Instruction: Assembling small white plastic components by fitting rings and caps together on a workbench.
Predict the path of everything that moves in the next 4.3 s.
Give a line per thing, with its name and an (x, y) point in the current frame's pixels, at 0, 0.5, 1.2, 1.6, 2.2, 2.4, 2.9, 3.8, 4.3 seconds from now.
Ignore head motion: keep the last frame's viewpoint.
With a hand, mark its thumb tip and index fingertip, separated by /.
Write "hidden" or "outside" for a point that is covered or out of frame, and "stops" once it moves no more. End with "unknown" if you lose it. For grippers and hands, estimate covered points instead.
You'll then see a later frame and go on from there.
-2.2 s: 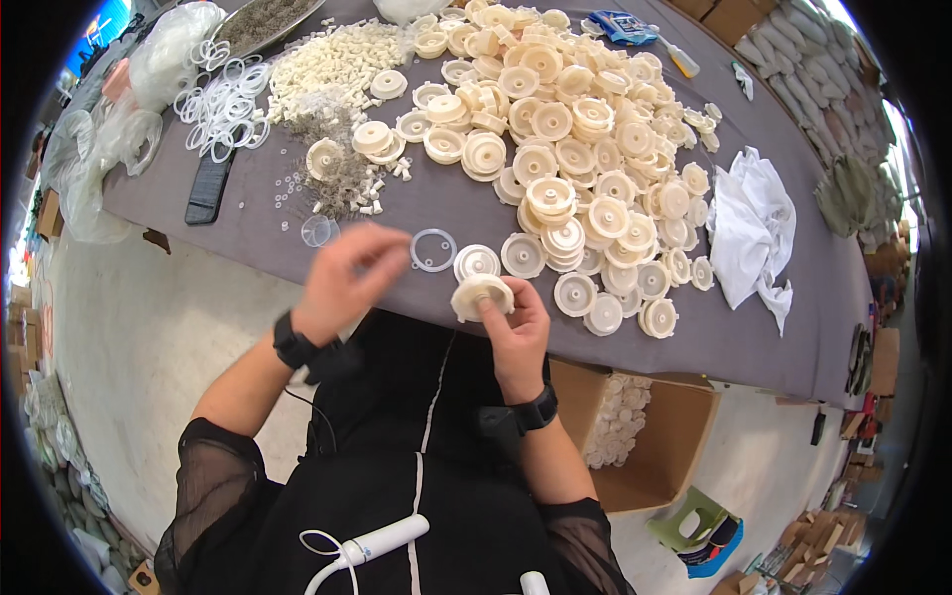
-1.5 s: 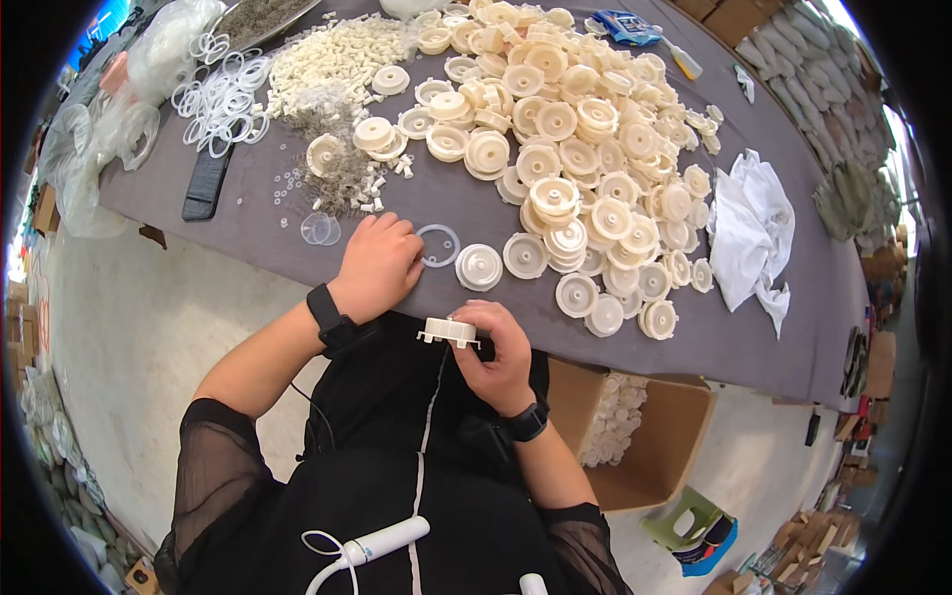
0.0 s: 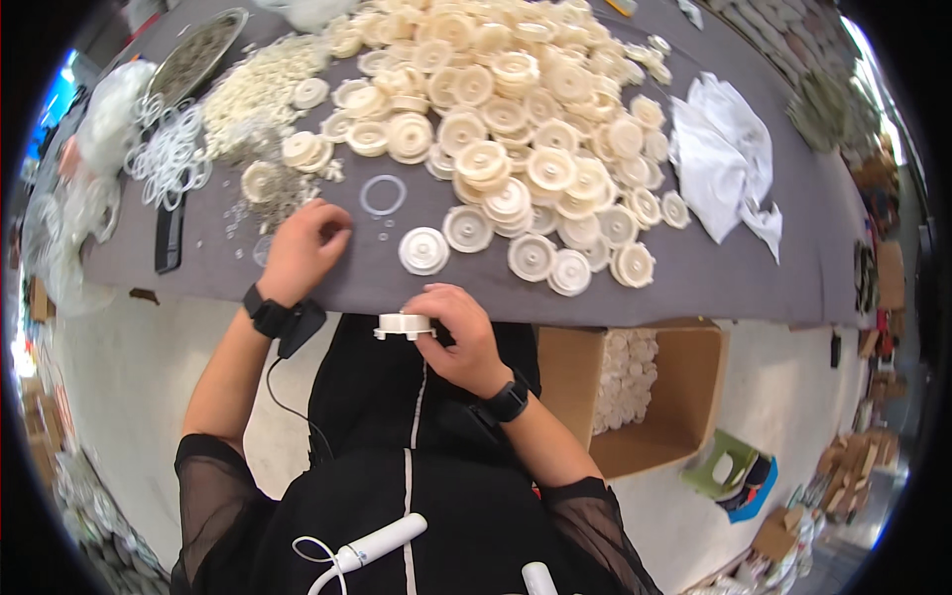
cream plastic cap: (403, 324) (406, 318) (399, 341) (399, 338) (401, 344) (398, 348) (394, 352) stops
left hand: (341, 231)/(340, 224) (375, 252)/(372, 242) (390, 319)/(395, 314) (395, 360)/(406, 310) (389, 374)/(393, 325) (388, 376)/(395, 330) (392, 367)/(395, 329) (378, 358)/(393, 337) (381, 365)/(400, 328)
right hand: (417, 332)/(412, 311) (419, 323)/(413, 302) (414, 338)/(405, 320) (418, 339)/(412, 320) (419, 346)/(411, 326) (417, 348)/(411, 327) (416, 352)/(410, 334) (416, 355)/(413, 338) (420, 356)/(414, 341)

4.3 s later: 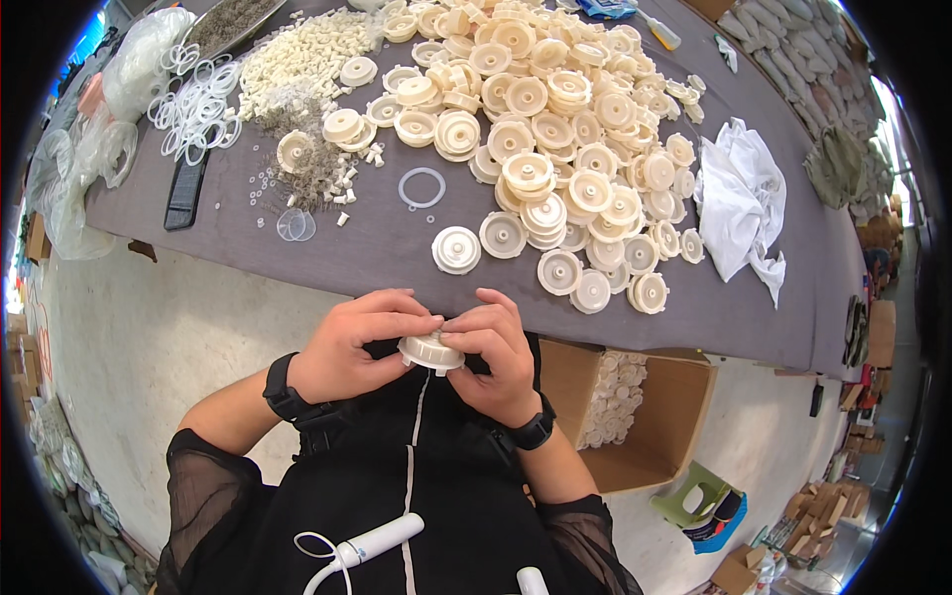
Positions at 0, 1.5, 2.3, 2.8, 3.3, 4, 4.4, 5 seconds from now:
cream plastic cap: (431, 351) (527, 189) (517, 155) stops
cream plastic cap: (414, 126) (414, 126) (414, 126) (414, 126) (414, 126) (414, 126) (415, 136) (426, 225)
small white plastic pin: hidden hidden (370, 230) (410, 272) (412, 265) (464, 255) (478, 258) (442, 259)
left hand: (408, 358)/(436, 324) (374, 245)/(380, 224) (366, 241)/(368, 223) (333, 218)/(330, 203) (387, 273)/(393, 257) (446, 249)/(457, 228) (407, 159)/(415, 142) (408, 260)/(411, 235)
right hand: (447, 354)/(448, 339) (528, 231)/(571, 200) (397, 277)/(396, 260) (409, 282)/(410, 268) (420, 271)/(416, 256) (467, 266)/(463, 249) (482, 265)/(479, 249) (446, 268)/(439, 251)

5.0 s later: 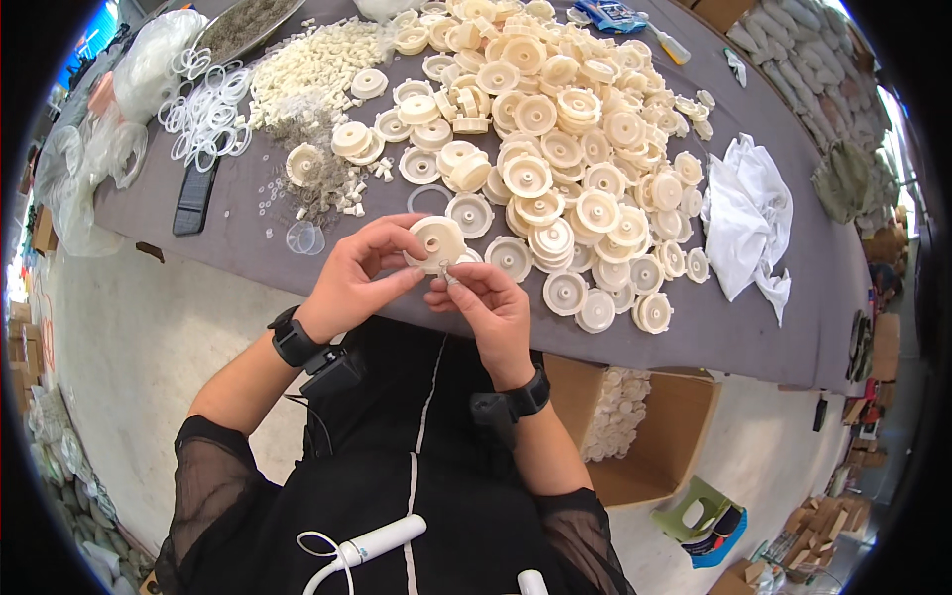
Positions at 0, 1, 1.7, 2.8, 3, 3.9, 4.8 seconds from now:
cream plastic cap: (434, 244) (444, 277) (475, 291) (442, 314) (419, 332) (422, 356) (431, 356)
left hand: (415, 278)/(420, 253) (423, 296)/(436, 254) (281, 231)/(285, 219) (264, 212)/(260, 211) (311, 240)/(310, 236) (404, 338)/(413, 331) (420, 376)/(421, 344)
right hand: (454, 287)/(447, 269) (453, 290)/(469, 257) (472, 295)/(481, 273) (443, 318)/(456, 301) (433, 332)/(434, 315) (438, 353)/(430, 334) (442, 353)/(447, 341)

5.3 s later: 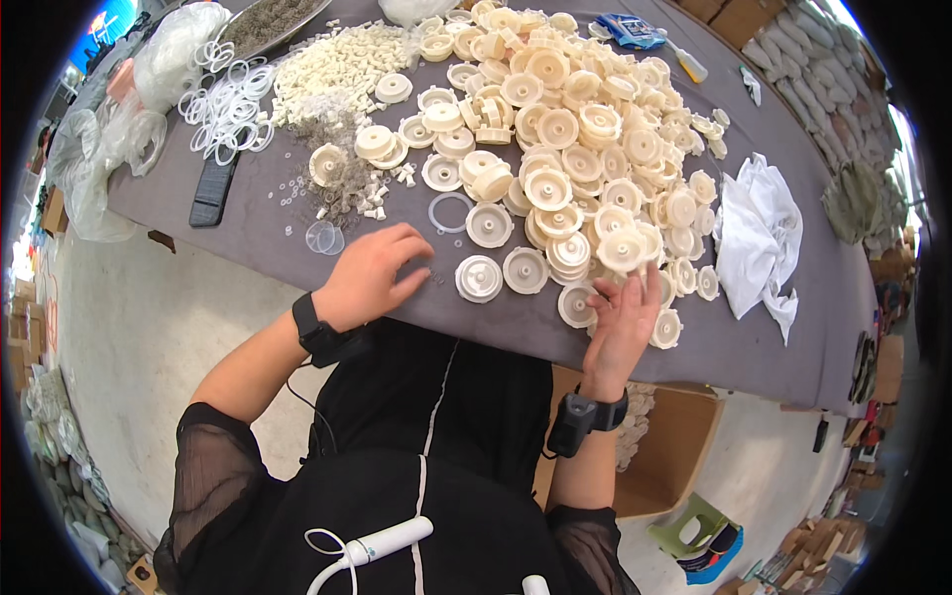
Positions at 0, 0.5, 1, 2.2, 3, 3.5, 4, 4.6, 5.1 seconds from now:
cream plastic cap: (442, 171) (442, 171) (442, 171) (443, 170) (441, 251) (474, 275) (477, 299) (468, 313) (456, 320)
left hand: (420, 274)/(426, 258) (402, 187)/(413, 172) (423, 285)/(430, 267) (443, 186)/(438, 162) (427, 236)/(427, 224) (446, 284)/(444, 270) (447, 315)/(452, 298) (364, 225)/(366, 217) (372, 215)/(382, 204)
right hand: (619, 277)/(643, 260) (530, 297)/(550, 266) (468, 294)/(470, 275) (489, 300)/(487, 284) (466, 292)/(464, 271) (474, 298)/(474, 279) (476, 310)/(484, 280) (469, 316)/(473, 297) (457, 326)/(462, 306)

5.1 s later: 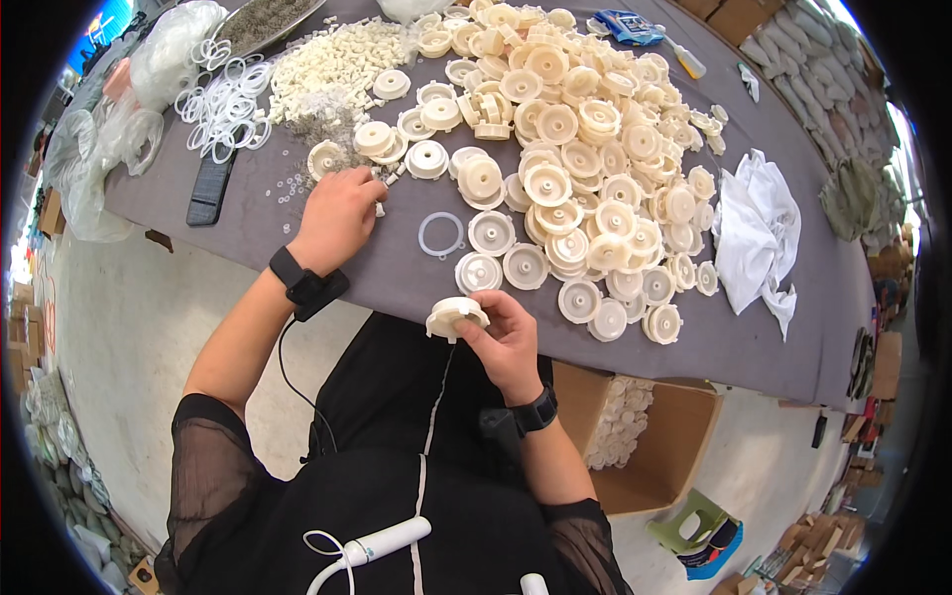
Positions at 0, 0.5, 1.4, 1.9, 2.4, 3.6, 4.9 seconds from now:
cream plastic cap: (457, 317) (436, 343) (434, 351) (428, 358) (438, 355) (607, 242) (607, 242)
left hand: (371, 212)/(381, 200) (438, 272)/(444, 266) (423, 330)/(425, 328) (412, 346)/(420, 337) (432, 380)/(442, 338) (374, 182)/(383, 161) (411, 270)/(417, 259)
right hand: (458, 322)/(462, 302) (437, 347)/(442, 332) (443, 355)/(445, 335) (432, 362)/(436, 341) (455, 355)/(451, 341) (563, 292)/(607, 262) (439, 282)/(436, 265)

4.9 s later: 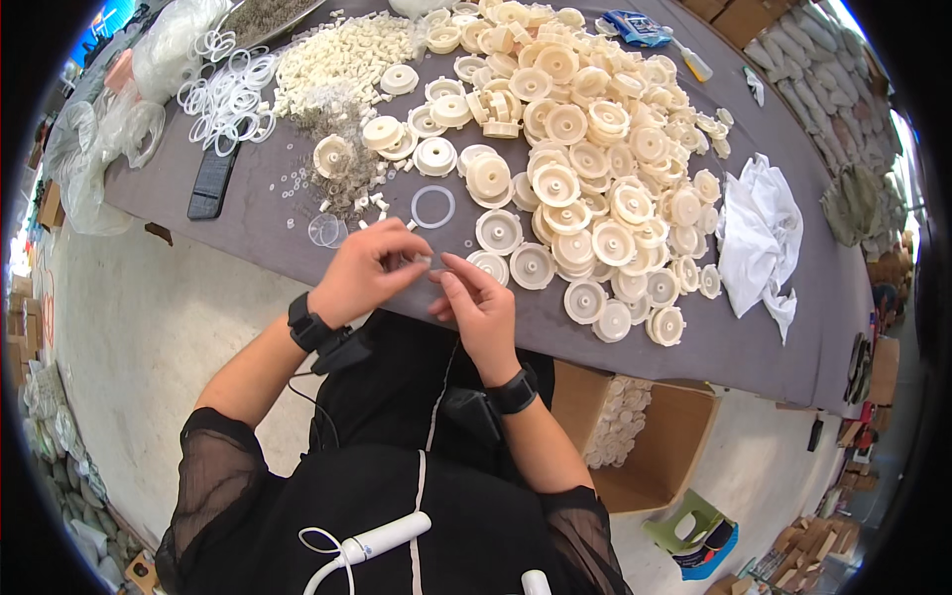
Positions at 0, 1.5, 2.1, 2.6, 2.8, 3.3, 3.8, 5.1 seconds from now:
cream plastic cap: (488, 174) (488, 174) (488, 174) (476, 194) (470, 213) (477, 259) (477, 291) (461, 316)
small white plastic pin: hidden (462, 305) (514, 289) (512, 273) (494, 254) (480, 278) hidden hidden
left hand: (416, 268)/(422, 256) (446, 287)/(455, 284) (489, 244)/(497, 221) (466, 218)/(468, 181) (459, 212)/(461, 201) (464, 277)/(474, 251) (457, 309)/(473, 280) (392, 182)/(388, 178)
right hand: (444, 280)/(440, 263) (470, 298)/(473, 289) (514, 298)/(513, 275) (514, 286)/(512, 258) (494, 263)/(491, 239) (479, 291)/(483, 267) (473, 312)/(481, 280) (461, 327)/(471, 307)

